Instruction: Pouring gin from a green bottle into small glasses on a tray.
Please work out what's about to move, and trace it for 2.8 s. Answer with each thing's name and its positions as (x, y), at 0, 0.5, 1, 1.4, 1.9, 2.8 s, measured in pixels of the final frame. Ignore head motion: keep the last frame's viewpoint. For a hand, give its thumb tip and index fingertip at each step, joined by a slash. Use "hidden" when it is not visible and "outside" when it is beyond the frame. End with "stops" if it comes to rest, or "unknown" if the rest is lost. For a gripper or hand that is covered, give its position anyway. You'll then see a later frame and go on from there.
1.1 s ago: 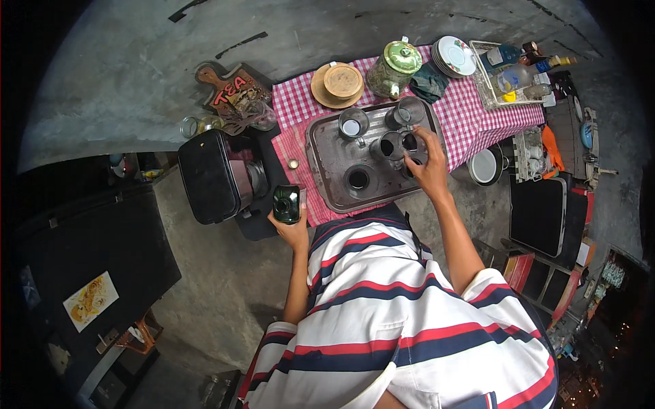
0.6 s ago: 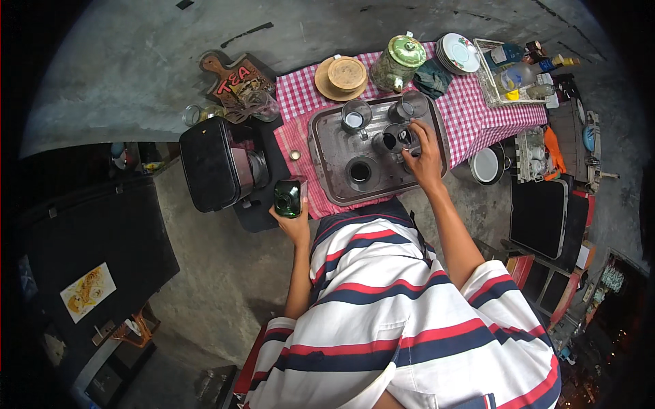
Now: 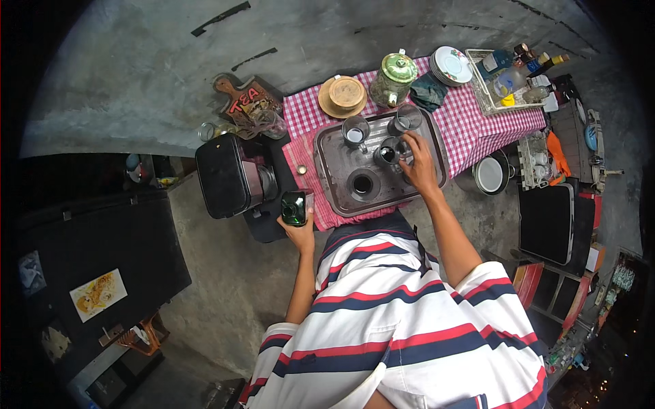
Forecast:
right hand: (401, 161)/(403, 135) (398, 162)/(394, 137) (396, 153)/(404, 130) (396, 156)/(402, 133) (398, 162)/(394, 137) (400, 158)/(388, 139)

